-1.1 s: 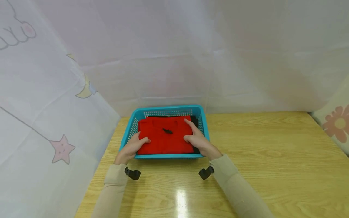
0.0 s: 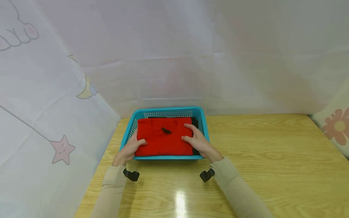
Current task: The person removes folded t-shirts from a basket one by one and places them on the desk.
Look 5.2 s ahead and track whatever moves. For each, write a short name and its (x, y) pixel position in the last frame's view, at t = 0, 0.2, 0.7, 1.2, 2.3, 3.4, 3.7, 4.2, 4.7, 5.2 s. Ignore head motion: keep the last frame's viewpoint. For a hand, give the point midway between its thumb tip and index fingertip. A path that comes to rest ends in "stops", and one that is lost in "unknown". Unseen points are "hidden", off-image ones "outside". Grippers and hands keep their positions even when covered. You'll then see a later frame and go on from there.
folded red t-shirt with black tag: (164, 137) (165, 137) (167, 136) (172, 135) (190, 130) (204, 128) (208, 128) (214, 128) (221, 130) (226, 130)
left hand: (146, 133) (145, 134) (148, 128) (157, 125) (173, 123) (188, 121) (191, 121) (198, 122) (204, 124) (209, 125)
right hand: (186, 131) (187, 130) (189, 130) (194, 127) (211, 121) (227, 118) (231, 118) (237, 118) (245, 119) (249, 119)

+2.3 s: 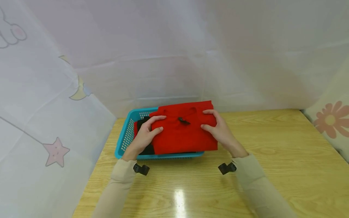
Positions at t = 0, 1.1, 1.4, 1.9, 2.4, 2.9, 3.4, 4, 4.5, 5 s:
folded red t-shirt with black tag: (185, 128) (199, 126) (203, 126) (209, 126) (216, 127) (221, 127) (226, 127) (231, 129) (235, 131) (234, 134)
left hand: (168, 122) (182, 119) (186, 120) (193, 121) (198, 122) (203, 123) (209, 124) (216, 127) (220, 130) (220, 133)
right hand: (206, 119) (221, 115) (225, 115) (231, 116) (238, 116) (243, 116) (249, 116) (254, 118) (257, 121) (256, 124)

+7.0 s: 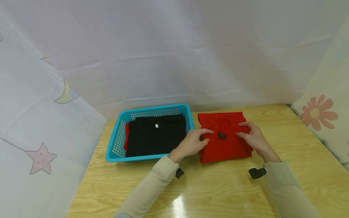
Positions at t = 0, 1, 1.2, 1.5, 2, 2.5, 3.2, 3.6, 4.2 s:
left hand: (216, 137) (215, 137) (216, 137) (216, 136) (215, 137) (213, 137) (204, 134) (178, 129) (146, 126)
right hand: (242, 129) (239, 132) (240, 132) (240, 133) (241, 133) (243, 133) (242, 130) (225, 124) (202, 119)

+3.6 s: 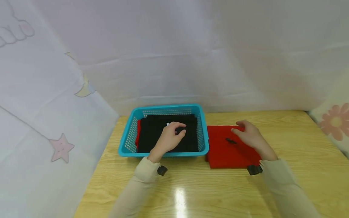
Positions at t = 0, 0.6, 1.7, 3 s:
left hand: (190, 129) (158, 124) (150, 133) (147, 133)
right hand: (238, 126) (215, 120) (189, 130) (188, 129)

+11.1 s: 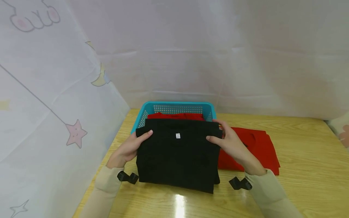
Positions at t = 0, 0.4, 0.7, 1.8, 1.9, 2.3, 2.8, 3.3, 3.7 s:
folded black t-shirt: (178, 154) (177, 162) (176, 170) (174, 184) (174, 186) (174, 188) stops
left hand: (157, 134) (156, 142) (153, 148) (152, 162) (152, 164) (150, 165) (154, 163) (155, 163) (150, 161)
right hand: (213, 127) (212, 138) (211, 145) (208, 163) (207, 165) (206, 168) (206, 169) (210, 168) (214, 170)

